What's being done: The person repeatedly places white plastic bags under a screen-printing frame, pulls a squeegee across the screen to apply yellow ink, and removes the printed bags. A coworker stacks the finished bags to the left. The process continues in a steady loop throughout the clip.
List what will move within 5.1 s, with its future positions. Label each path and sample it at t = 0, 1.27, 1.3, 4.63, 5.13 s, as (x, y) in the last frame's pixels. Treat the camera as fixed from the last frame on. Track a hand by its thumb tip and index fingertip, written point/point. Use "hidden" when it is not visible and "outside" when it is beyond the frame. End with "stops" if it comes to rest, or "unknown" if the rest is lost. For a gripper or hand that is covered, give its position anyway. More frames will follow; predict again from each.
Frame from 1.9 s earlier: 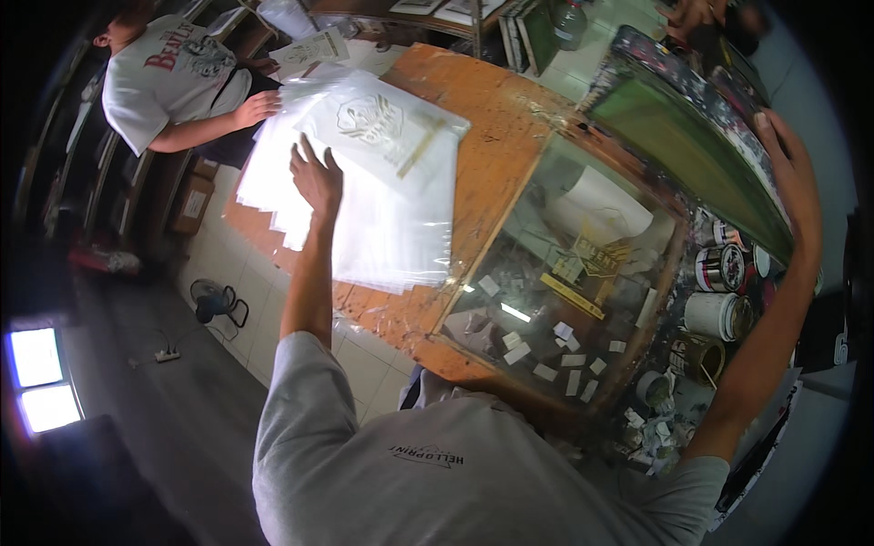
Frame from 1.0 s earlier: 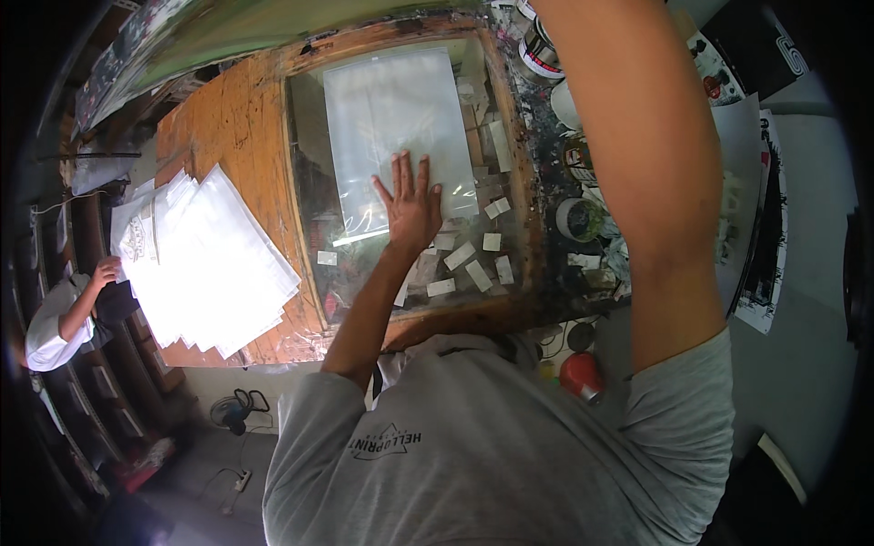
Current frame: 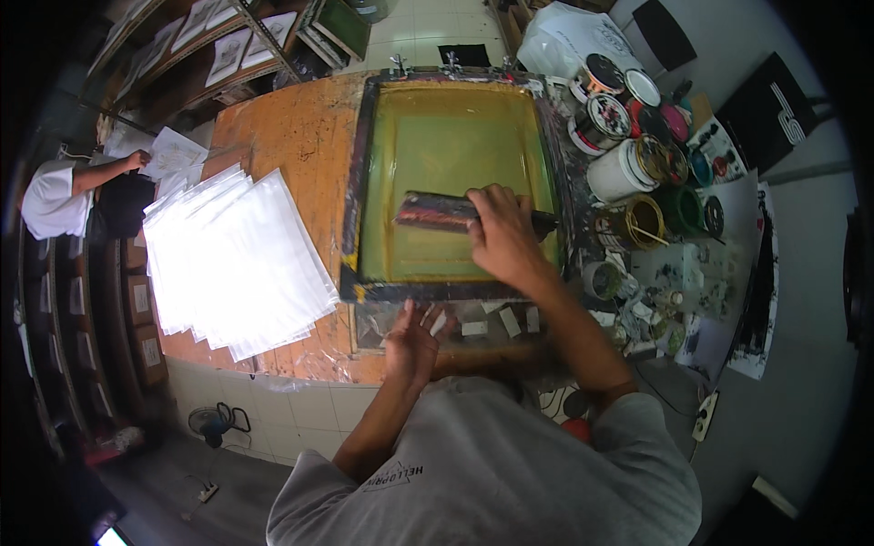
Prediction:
ink-stained wooden squeegee: (467, 214) (461, 267) (461, 267) hidden hidden
white plastic bag: (259, 259) (259, 259) (259, 259) (440, 186) (448, 191)
left hand: (407, 305)/(415, 300) (419, 301)/(426, 293) (418, 302)/(426, 294) (481, 228)/(476, 198) (478, 262)/(470, 232)
right hand: (471, 221)/(467, 189) (459, 271)/(446, 244) (459, 270)/(446, 243) unknown

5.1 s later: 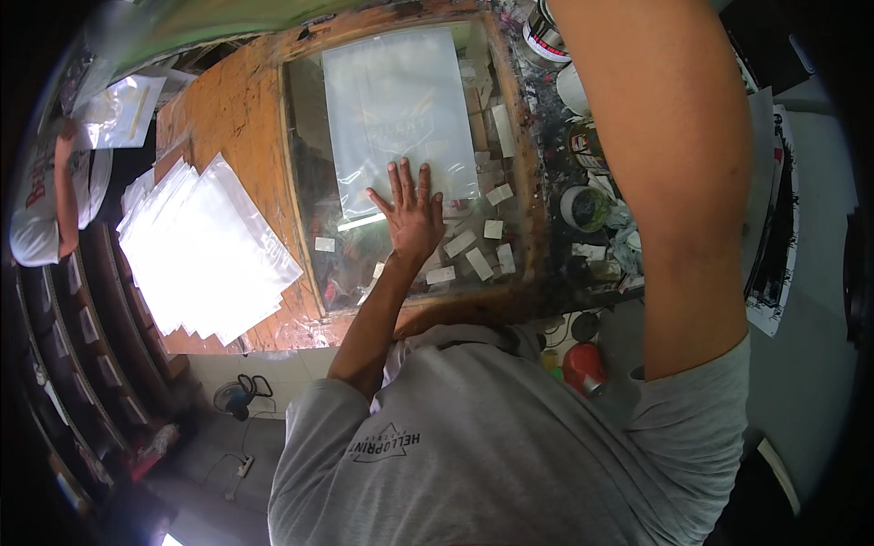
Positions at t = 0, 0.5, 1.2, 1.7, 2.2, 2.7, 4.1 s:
screen-printing frame with yellow-green mesh: hidden (213, 55) (389, 134) (395, 122) (397, 124) (392, 121) outside
ink-stained wooden squeegee: hidden hidden (408, 194) (415, 204) (391, 52) (389, 31) hidden
white plastic bag: (399, 123) (391, 143) hidden hidden hidden hidden (214, 172)
left hand: (439, 197)/(424, 166) (440, 215)/(430, 184) (365, 254)/(375, 237) (368, 246)/(380, 237) (367, 258)/(377, 258) (365, 262)/(372, 264) (232, 149)/(235, 146)

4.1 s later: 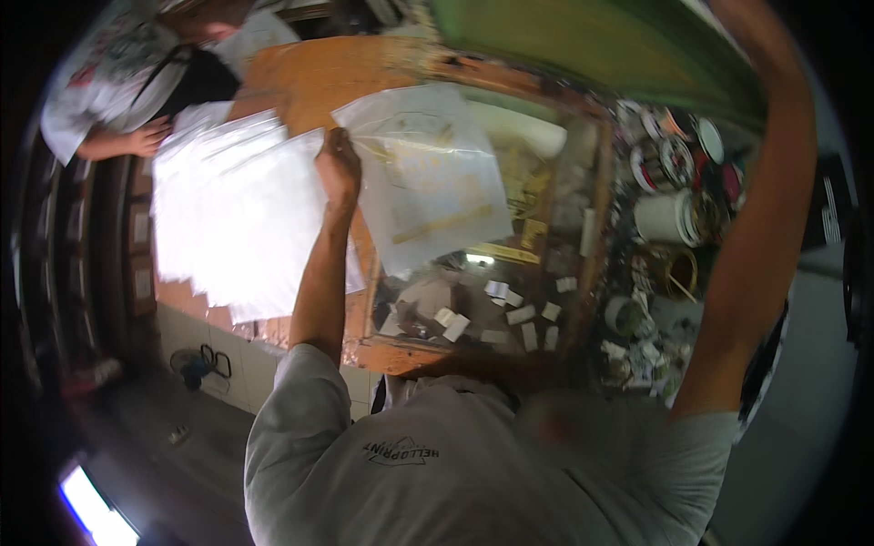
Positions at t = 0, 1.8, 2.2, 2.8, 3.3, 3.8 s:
screen-printing frame with yellow-green mesh: (601, 48) (516, 61) (570, 174) (506, 190) (509, 191) (508, 198)
ink-stained wooden squeegee: hidden hidden (574, 131) (541, 114) (508, 231) (502, 267)
white plastic bag: (426, 171) (338, 53) (338, 53) hidden hidden hidden
white plastic bag: (280, 225) (502, 200) (217, 182) stops
left hand: (343, 133)/(344, 131) (506, 276)/(509, 245) (499, 284)/(491, 242) (445, 302)/(446, 303) (452, 301)/(456, 300) (447, 293)/(451, 283)
right hand: outside outside (566, 133)/(586, 93) (543, 125)/(535, 105) (509, 247)/(499, 225) (500, 272)/(490, 238)

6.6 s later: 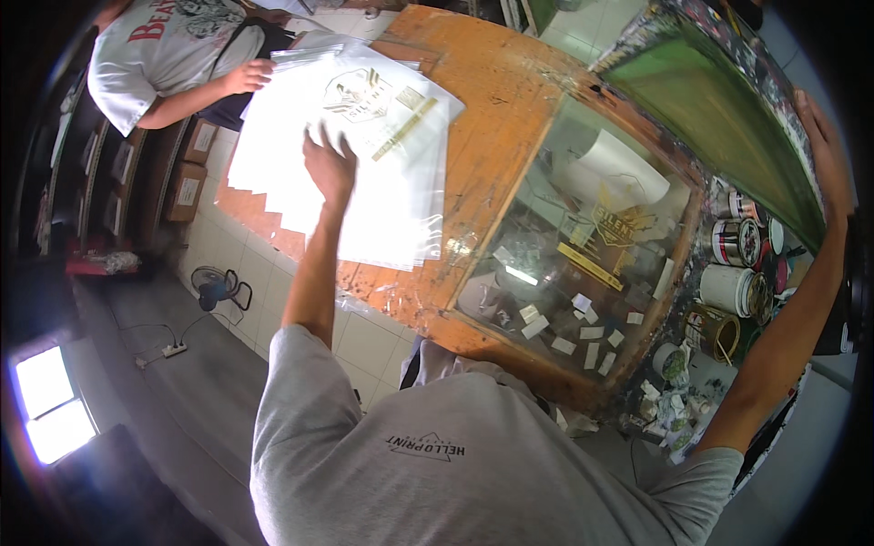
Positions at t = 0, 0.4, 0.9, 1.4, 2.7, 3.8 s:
screen-printing frame with yellow-green mesh: (717, 123) (739, 166) (723, 149) (704, 131) (620, 223) (615, 215)
ink-stained wooden squeegee: hidden hidden hidden hidden (600, 274) (643, 148)
white plastic bag: (382, 205) (566, 197) (631, 224) (623, 229) hidden hidden
left hand: (352, 141)/(335, 128) (594, 252)/(601, 224) (616, 272)/(622, 242) (583, 299)/(597, 275) (545, 290)/(539, 283) (534, 298)/(529, 301)
right hand: (794, 92)/(797, 90) (788, 98)/(775, 92) unknown

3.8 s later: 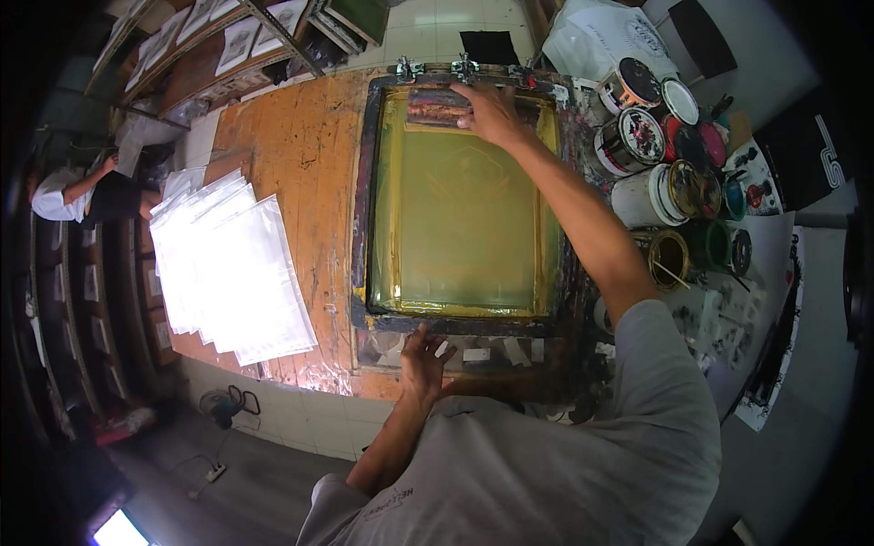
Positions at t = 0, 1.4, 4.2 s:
screen-printing frame with yellow-green mesh: (464, 202) (451, 29) (361, 106)
white plastic bag: hidden (421, 198) (166, 291)
white plastic bag: (253, 280) (253, 280) (467, 217)
left hand: (420, 326)/(423, 329) (360, 170)/(363, 164) (484, 290)/(471, 257)
right hand: (462, 118)/(452, 84) outside outside

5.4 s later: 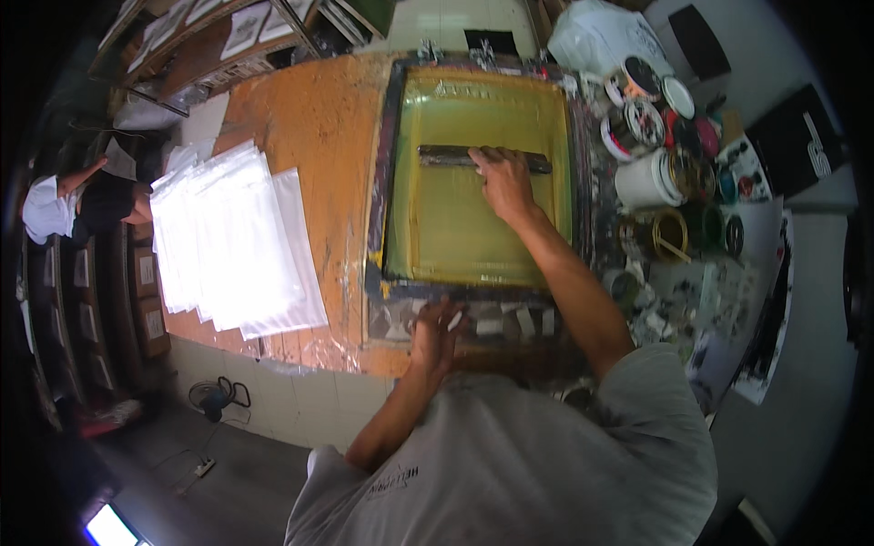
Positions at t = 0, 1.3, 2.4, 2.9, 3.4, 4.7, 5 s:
screen-printing frame with yellow-green mesh: (481, 177) (480, 182) (487, 176) (504, 73) (513, 6) hidden (447, 51)
ink-stained wooden squeegee: (483, 160) (482, 146) (497, 204) hidden hidden hidden hidden
white plastic bag: hidden hidden hidden (486, 184) (290, 183) (271, 143) (271, 143)
white plastic bag: (266, 253) (266, 253) (266, 253) (266, 253) (266, 253) (483, 183) (483, 188)
left hand: (438, 303)/(443, 302) (434, 296)/(437, 297) (426, 260)/(437, 258) (439, 139)/(436, 130) (246, 182)/(240, 178) (494, 249)/(488, 219) (494, 265)/(490, 235)
right hand: (484, 171)/(471, 150) (477, 158)/(465, 119) (482, 223)/(496, 165) unknown

